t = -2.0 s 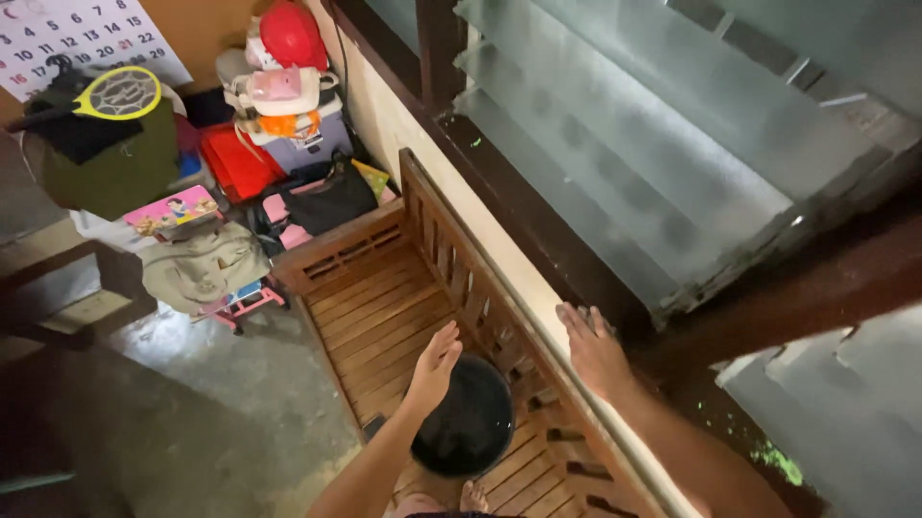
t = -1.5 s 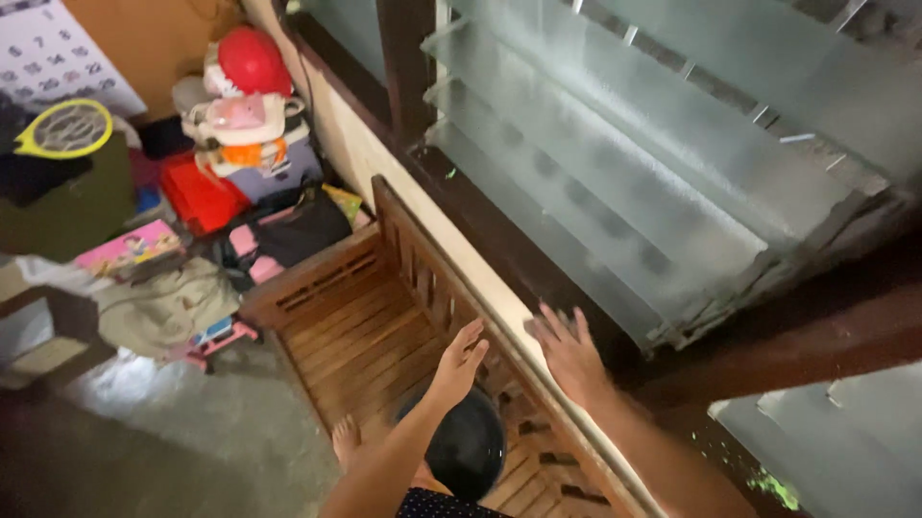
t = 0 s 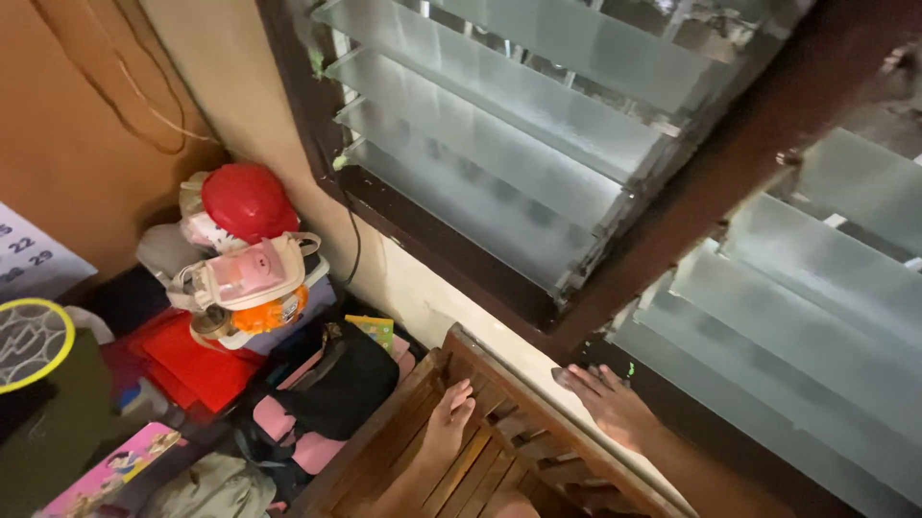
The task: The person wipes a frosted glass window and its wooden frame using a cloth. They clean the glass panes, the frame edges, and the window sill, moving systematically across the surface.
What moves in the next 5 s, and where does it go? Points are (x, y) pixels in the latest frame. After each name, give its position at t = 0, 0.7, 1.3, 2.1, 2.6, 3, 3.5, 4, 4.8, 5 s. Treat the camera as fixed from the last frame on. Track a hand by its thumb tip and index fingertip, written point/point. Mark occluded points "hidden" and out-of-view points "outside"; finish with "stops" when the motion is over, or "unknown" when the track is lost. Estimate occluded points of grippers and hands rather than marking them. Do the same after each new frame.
grey cleaning cloth: (573, 377) (497, 325) (412, 251) (336, 189) (340, 206) (315, 128) (312, 126) (277, 3) outside outside
left hand: (472, 400)/(468, 382) (420, 341)/(421, 332) (368, 288)/(373, 282) (333, 294)/(340, 289) (340, 298)/(346, 294) (336, 288)/(343, 284) (315, 252)/(325, 246) (287, 188)/(294, 174) (305, 165)/(304, 147) (307, 128)/(302, 109)
right hand: (590, 412)/(566, 376) (510, 346)/(494, 326) (423, 273)/(414, 260) (337, 208)/(324, 189) (353, 225)/(347, 211) (330, 152)/(318, 128) (326, 146)/(307, 116) (301, 46)/outside (311, 38)/outside outside

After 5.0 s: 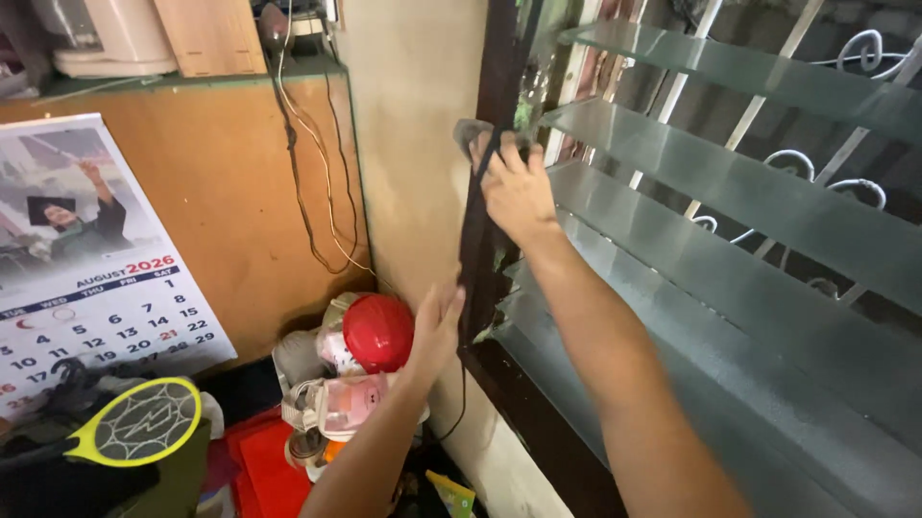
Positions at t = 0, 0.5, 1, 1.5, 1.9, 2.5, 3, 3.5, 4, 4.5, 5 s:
grey cleaning cloth: (481, 138) (482, 134) (472, 141) (474, 145) (487, 165) (493, 120) (496, 105) outside outside outside outside
left hand: (457, 291)/(455, 268) (479, 180)/(477, 149) (499, 177)/(461, 128) (491, 184)/(463, 135) (493, 203)/(471, 156) (477, 169)/(484, 120) (480, 142)/(485, 96) (489, 19)/outside outside outside (494, 15)/outside
right hand: (490, 180)/(477, 143) (503, 176)/(501, 147) (539, 161)/(539, 146) (535, 153)/(542, 132) outside outside outside outside outside outside outside

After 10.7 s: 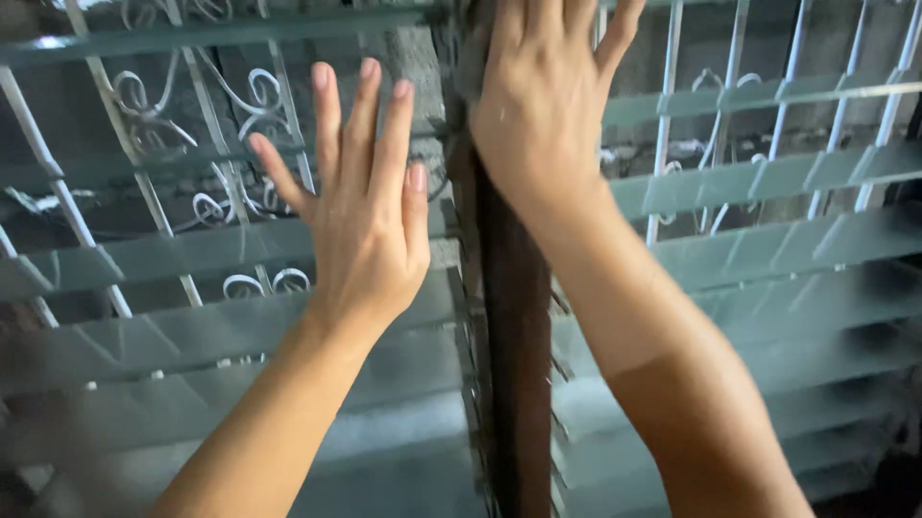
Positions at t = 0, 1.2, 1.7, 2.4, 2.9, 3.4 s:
grey cleaning cloth: (473, 58) (461, 509) outside outside outside outside
left hand: (415, 162)/(402, 83) (422, 516)/(399, 447) outside/(411, 492) outside outside outside
right hand: (505, 74)/outside outside/(449, 507) outside outside outside outside

